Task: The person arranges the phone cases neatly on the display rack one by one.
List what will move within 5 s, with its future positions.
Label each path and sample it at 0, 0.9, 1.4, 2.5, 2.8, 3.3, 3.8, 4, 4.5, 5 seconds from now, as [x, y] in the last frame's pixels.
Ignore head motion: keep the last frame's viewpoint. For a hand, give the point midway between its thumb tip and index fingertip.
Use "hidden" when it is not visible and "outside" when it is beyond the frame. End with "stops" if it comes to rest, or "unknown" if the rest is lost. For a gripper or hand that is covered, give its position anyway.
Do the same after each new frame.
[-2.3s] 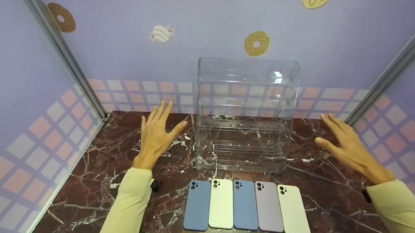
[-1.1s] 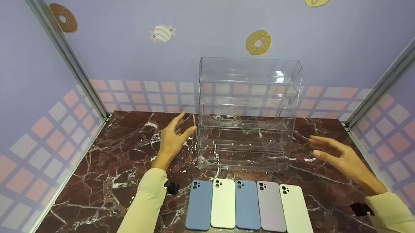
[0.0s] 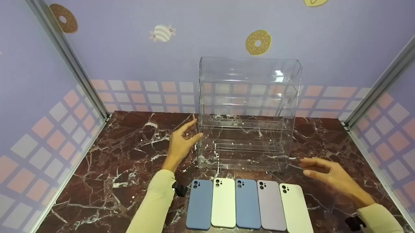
white phone case: [296, 208] [296, 208] [296, 208] [296, 207] [296, 206] [297, 200] [297, 185] [296, 175] [291, 140] [284, 108]
right hand: [300, 163] [296, 176] [294, 184] [292, 188] [293, 184] [299, 175] [303, 163] [305, 155] [303, 121] [298, 88]

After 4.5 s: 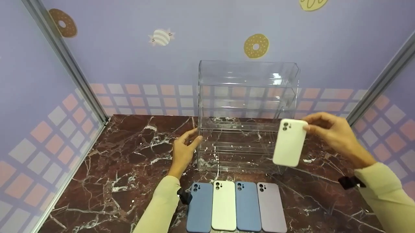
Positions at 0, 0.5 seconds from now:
white phone case: [290, 142] [283, 110]
right hand: [302, 123] [296, 90]

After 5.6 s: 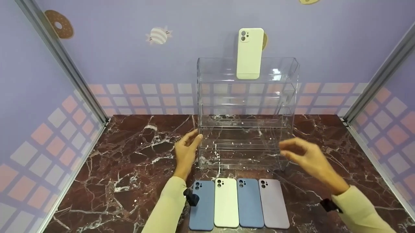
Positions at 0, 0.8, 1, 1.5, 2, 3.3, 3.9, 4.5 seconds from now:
lavender phone case: [274, 203] [274, 203] [274, 203] [274, 203] [274, 204] [275, 153] [268, 113] [259, 90]
right hand: [278, 147] [274, 176] [273, 180] [272, 185] [274, 184] [284, 134] [279, 94] [269, 70]

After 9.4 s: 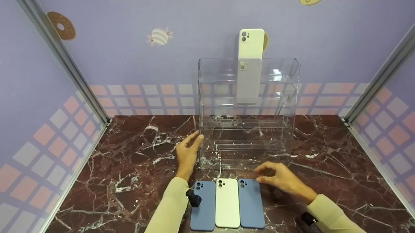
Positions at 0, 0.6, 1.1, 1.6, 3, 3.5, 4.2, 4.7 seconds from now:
blue phone case: [251, 203] [251, 203] [251, 203] [251, 203] [257, 178] [257, 146] [254, 108] [252, 100]
right hand: [253, 174] [253, 181] [252, 185] [253, 185] [263, 158] [267, 127] [267, 90] [263, 82]

